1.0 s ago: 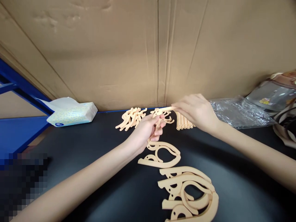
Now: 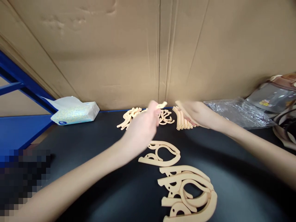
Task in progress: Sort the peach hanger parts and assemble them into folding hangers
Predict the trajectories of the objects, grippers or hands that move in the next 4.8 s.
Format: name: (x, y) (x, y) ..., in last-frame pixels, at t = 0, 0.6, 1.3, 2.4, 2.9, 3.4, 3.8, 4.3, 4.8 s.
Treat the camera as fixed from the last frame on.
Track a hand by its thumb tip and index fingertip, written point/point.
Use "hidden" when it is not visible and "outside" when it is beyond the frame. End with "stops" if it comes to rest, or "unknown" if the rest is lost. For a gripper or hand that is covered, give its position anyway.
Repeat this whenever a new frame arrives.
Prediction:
long peach hanger arm: (184, 110) (197, 111) (195, 116) hidden hidden hidden hidden hidden hidden
peach folding hanger: (161, 154) (161, 154) (161, 154) (169, 133) (189, 126) (185, 122) (183, 119) (152, 117) (151, 131)
short peach hanger extension: hidden hidden hidden (158, 119) (168, 114) (133, 107) hidden hidden hidden
long peach hanger arm: hidden hidden hidden hidden hidden hidden (191, 99) (171, 110) (172, 120)
peach hanger hook: hidden hidden hidden hidden hidden hidden (207, 133) (158, 120) (158, 135)
right hand: (181, 108)/(184, 118) (200, 110)/(196, 110) (197, 117)/(190, 117) (168, 117)/(167, 116) (179, 104)/(174, 104) unknown

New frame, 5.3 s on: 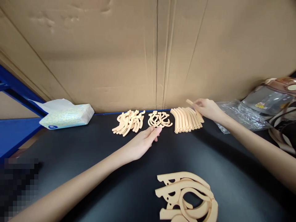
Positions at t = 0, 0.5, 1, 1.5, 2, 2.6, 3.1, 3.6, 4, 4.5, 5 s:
peach folding hanger: (155, 131) (150, 144) (169, 122) (172, 118) (197, 121) (174, 110) (171, 126) (198, 109) (207, 110) (195, 117) hidden
long peach hanger arm: (195, 107) (195, 115) hidden hidden hidden hidden hidden hidden hidden hidden hidden
peach hanger hook: (156, 138) (156, 135) (156, 132) (168, 137) (157, 118) hidden hidden hidden hidden hidden hidden
peach folding hanger: (191, 208) (191, 208) (191, 208) (191, 208) (191, 208) (191, 208) (191, 208) (191, 208) (191, 208) (191, 208) (192, 196)
short peach hanger extension: hidden hidden hidden hidden (201, 149) (155, 135) (162, 127) (117, 114) (117, 123) hidden hidden
left hand: (161, 127)/(159, 139) (166, 131)/(157, 139) (157, 119)/(157, 125) (165, 125)/(160, 139) (160, 115)/(157, 115) (162, 121)/(166, 123) (163, 123)/(166, 133) (117, 104)/(120, 107) (123, 117)/(115, 122) (137, 124)/(133, 128) (180, 215)/(179, 166)
right hand: (192, 104)/(192, 107) (189, 108)/(189, 110) (167, 126)/(170, 132) (182, 117)/(177, 118) (193, 98)/(193, 99) (185, 104)/(186, 96) (183, 128)/(175, 130) (196, 110)/(195, 112) (207, 113)/(205, 112) (200, 119)/(193, 119) (193, 132)/(191, 130)

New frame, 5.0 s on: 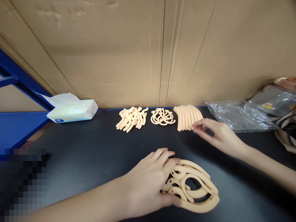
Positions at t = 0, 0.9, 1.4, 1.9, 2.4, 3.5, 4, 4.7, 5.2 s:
peach folding hanger: (193, 191) (209, 144) (214, 131) (191, 124) (170, 119) (152, 130) (159, 121) (154, 129) (170, 118)
short peach hanger extension: hidden (157, 136) (164, 113) (127, 117) hidden hidden hidden hidden hidden
long peach hanger arm: hidden (184, 118) (189, 120) (192, 104) (180, 102) (174, 119) (204, 105) (199, 114) hidden
peach hanger hook: hidden (190, 154) (224, 115) (228, 129) (179, 115) (157, 132) hidden hidden (159, 124)
left hand: (181, 208)/(181, 163) (164, 116)/(170, 128) (163, 111)/(162, 121) (141, 102)/(136, 102) (164, 116)/(164, 117) (167, 111)/(165, 124) (170, 118)/(167, 132) (163, 108)/(159, 121) (164, 106)/(166, 113)
right hand: (196, 130)/(194, 128) (187, 120)/(188, 123) (174, 108)/(177, 116) (193, 94)/(193, 95) (183, 104)/(193, 103) (177, 120)/(171, 123) (199, 100)/(200, 103) (197, 104)/(196, 107) (171, 118)/(172, 114)

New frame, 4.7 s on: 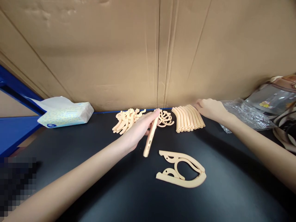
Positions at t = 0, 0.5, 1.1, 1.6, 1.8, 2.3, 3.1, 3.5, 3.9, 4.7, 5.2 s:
peach folding hanger: (152, 133) (168, 121) (176, 108) (199, 118) (198, 122) (186, 127) (166, 118) (179, 133) (195, 95) (190, 115) hidden
peach hanger hook: hidden (158, 127) (157, 130) (154, 114) (155, 117) (155, 121) hidden hidden hidden hidden hidden
short peach hanger extension: hidden hidden (198, 142) (221, 135) (215, 147) (197, 151) (154, 135) (158, 119) (138, 107) hidden hidden
left hand: (161, 110)/(157, 124) (162, 108)/(164, 116) (159, 111)/(154, 124) (154, 112)/(153, 119) (154, 113)/(156, 119) (162, 115)/(149, 120) (160, 116)/(159, 125) (165, 120)/(164, 130) (142, 103)/(141, 112) (181, 189)/(180, 149) (170, 157)/(168, 155)
right hand: (196, 104)/(195, 107) (170, 121)/(170, 117) (182, 108)/(182, 111) (183, 101)/(182, 110) (185, 100)/(183, 105) (187, 103)/(188, 93) (176, 120)/(170, 119) (171, 126)/(174, 134) (192, 96)/(193, 96) (191, 118)/(185, 119) (175, 154)/(178, 154)

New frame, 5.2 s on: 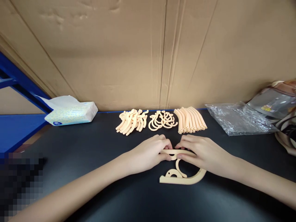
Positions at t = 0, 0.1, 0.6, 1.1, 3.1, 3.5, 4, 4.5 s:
peach folding hanger: (184, 166) (183, 160) (213, 164) (229, 150) (164, 130) (153, 147) (154, 148) (168, 137)
short peach hanger extension: hidden hidden (161, 152) (152, 129) hidden hidden hidden hidden
long peach hanger arm: hidden hidden (181, 130) (202, 135) (193, 105) (194, 114) (193, 117) hidden
left hand: (172, 157)/(171, 155) (174, 150)/(171, 151) (170, 126)/(171, 142) (155, 113)/(153, 124) (175, 130)/(169, 143) (165, 125)/(163, 142) (171, 128)/(165, 144) (164, 121)/(163, 130)
right hand: (178, 154)/(180, 155) (178, 150)/(182, 154) (182, 133)/(176, 130) (184, 115)/(188, 127) (195, 106)/(192, 105) (192, 110)/(192, 107) (191, 113)/(187, 108) (167, 131)/(170, 135)

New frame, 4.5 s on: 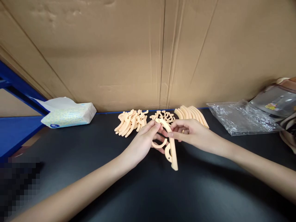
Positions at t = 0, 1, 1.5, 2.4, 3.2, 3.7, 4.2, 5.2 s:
peach folding hanger: (169, 141) (218, 132) (172, 114) (207, 103) (195, 119) hidden hidden hidden
peach hanger hook: (159, 144) (157, 121) hidden hidden hidden hidden hidden hidden
short peach hanger extension: hidden (246, 155) (156, 136) (134, 115) hidden hidden hidden hidden
left hand: (164, 122)/(164, 132) (165, 111)/(157, 118) (167, 122)/(165, 129) (136, 109)/(139, 116) (152, 129)/(151, 127) (170, 169)/(167, 146) (169, 173)/(168, 147) (174, 182)/(171, 151)
right hand: (168, 133)/(171, 137) (191, 103)/(191, 104) (186, 113)/(182, 110) (197, 97)/(195, 101) (199, 123)/(192, 122) (183, 158)/(173, 140) (179, 171)/(169, 146) (183, 178)/(171, 150)

